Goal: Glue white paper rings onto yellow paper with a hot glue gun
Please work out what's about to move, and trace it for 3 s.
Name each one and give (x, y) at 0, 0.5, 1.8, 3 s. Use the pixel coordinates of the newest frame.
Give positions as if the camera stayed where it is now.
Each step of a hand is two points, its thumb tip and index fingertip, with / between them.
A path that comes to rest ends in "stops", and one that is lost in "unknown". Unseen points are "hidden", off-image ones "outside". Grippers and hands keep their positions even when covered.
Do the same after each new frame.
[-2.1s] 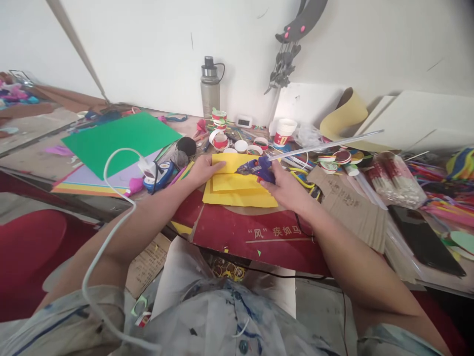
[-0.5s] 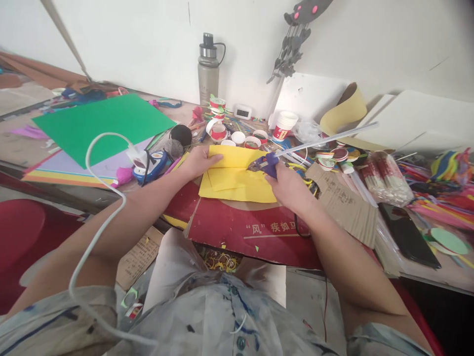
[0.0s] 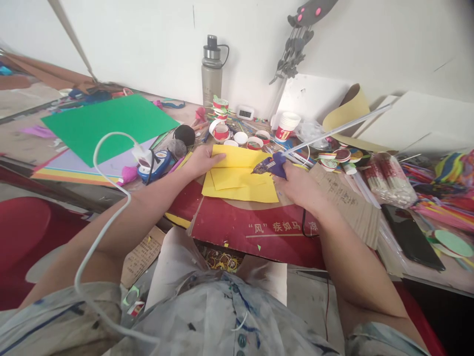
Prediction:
blue hot glue gun: (273, 165) (258, 164) (230, 162) (263, 168)
yellow paper sheet: (234, 162) (231, 162) (250, 158) (232, 162)
left hand: (229, 156)/(224, 158) (228, 154)/(224, 159) (223, 147)/(220, 159) (225, 151)/(218, 160)
right hand: (275, 175)/(276, 170) (261, 175)/(262, 171) (233, 171)/(233, 167) (263, 177)/(265, 176)

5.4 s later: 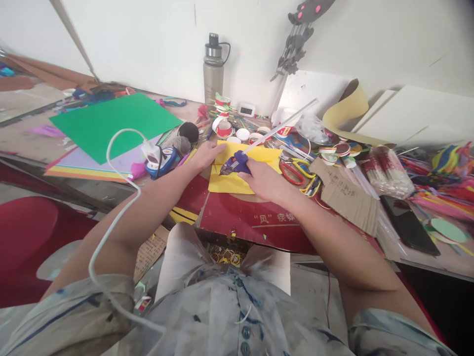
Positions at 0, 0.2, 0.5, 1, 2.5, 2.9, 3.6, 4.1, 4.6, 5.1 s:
blue hot glue gun: (238, 163) (245, 171) (260, 165) (277, 165) (292, 162) (289, 161) (276, 163) (269, 163) (292, 168) (287, 172)
yellow paper sheet: (256, 156) (236, 156) (238, 159) (241, 159) hidden (246, 162) (242, 160) stops
right hand: (242, 173)/(241, 172) (248, 179)/(247, 180) (261, 173)/(262, 175) (280, 173)/(280, 175) (292, 173)/(292, 177) (289, 171)/(289, 168) (278, 173)/(280, 169) (273, 172)/(275, 168) (291, 177)/(289, 174) (287, 180)/(287, 175)

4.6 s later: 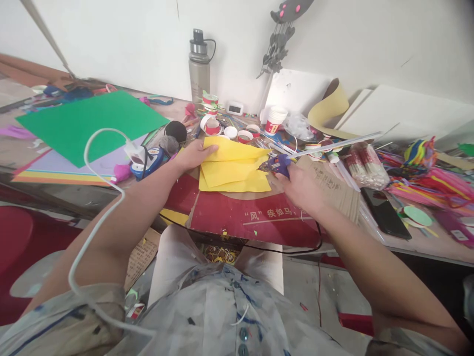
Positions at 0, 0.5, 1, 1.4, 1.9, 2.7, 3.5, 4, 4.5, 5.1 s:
blue hot glue gun: (279, 165) (275, 169) (274, 168) (271, 166) (259, 170) (228, 172) (236, 175) (268, 170) (260, 169) (240, 164)
yellow paper sheet: (233, 157) (232, 156) (230, 161) (230, 160) (227, 161) (223, 156) (224, 160) (228, 165) (228, 162) (221, 162)
right hand: (279, 174)/(278, 171) (275, 177)/(275, 172) (275, 175)/(275, 171) (271, 175)/(272, 171) (264, 179)/(264, 173) (234, 180)/(234, 176) (239, 183)/(239, 181) (270, 179)/(269, 176) (262, 178)/(261, 175) (242, 173)/(243, 169)

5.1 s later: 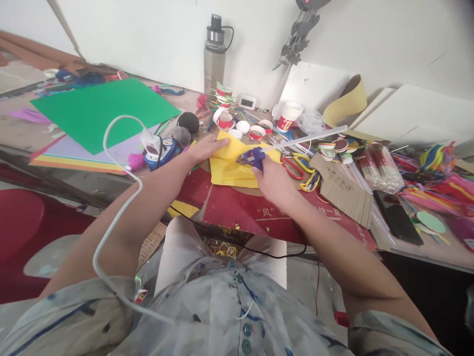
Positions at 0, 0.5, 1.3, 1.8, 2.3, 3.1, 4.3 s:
blue hot glue gun: (254, 158) (249, 160) (263, 160) (369, 176) (347, 189) stops
yellow paper sheet: (233, 155) (230, 152) (236, 155) (246, 155) (248, 160) (241, 163) (235, 160)
left hand: (234, 140)/(235, 146) (235, 139)/(235, 146) (233, 140)/(235, 145) (234, 142)/(234, 148) (228, 134)/(229, 166) (236, 178)/(240, 152) (230, 182)/(231, 146)
right hand: (255, 167)/(255, 164) (251, 170)/(250, 166) (265, 172)/(265, 167) (353, 179)/(354, 183) (353, 185)/(345, 187) (239, 155)/(248, 142) (235, 160)/(243, 146)

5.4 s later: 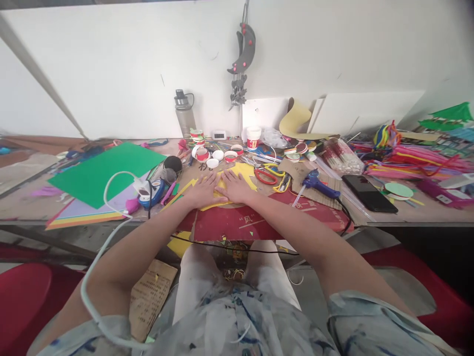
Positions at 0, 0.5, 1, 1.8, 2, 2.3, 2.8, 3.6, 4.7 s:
yellow paper sheet: (221, 182) (224, 184) (225, 184) (216, 168) (215, 168) (181, 127) (193, 144) (222, 186) (230, 178)
yellow paper sheet: (220, 202) (220, 202) (220, 202) (238, 188) (234, 184) (227, 177) (233, 182) (230, 199) (233, 197)
left hand: (227, 198)/(219, 177) (226, 198)/(218, 177) (216, 178)/(215, 176) (205, 166)/(209, 162) (204, 164)/(208, 161) (187, 148)/(186, 148) (195, 151)/(195, 156) (224, 174)/(223, 167) (231, 184)/(231, 180)
right hand: (215, 188)/(221, 175) (227, 185)/(234, 172) (234, 171)/(238, 164) (241, 185)/(248, 167) unknown

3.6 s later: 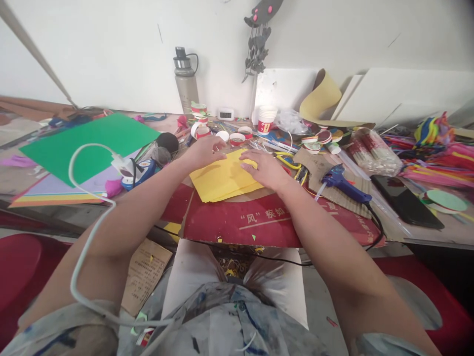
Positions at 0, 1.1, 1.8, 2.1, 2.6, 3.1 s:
yellow paper sheet: (222, 173) (233, 165) (236, 165) (237, 164) (236, 164) (240, 162)
left hand: (226, 159)/(226, 150) (234, 172)/(234, 168) (232, 174)/(233, 174) (232, 177)/(232, 176) (234, 177)/(232, 176) (230, 170)/(231, 172)
right hand: (240, 164)/(236, 161) (247, 177)/(240, 169) (246, 174)/(242, 172) (244, 174)/(242, 172) (244, 170)/(241, 172) (253, 154)/(251, 156)

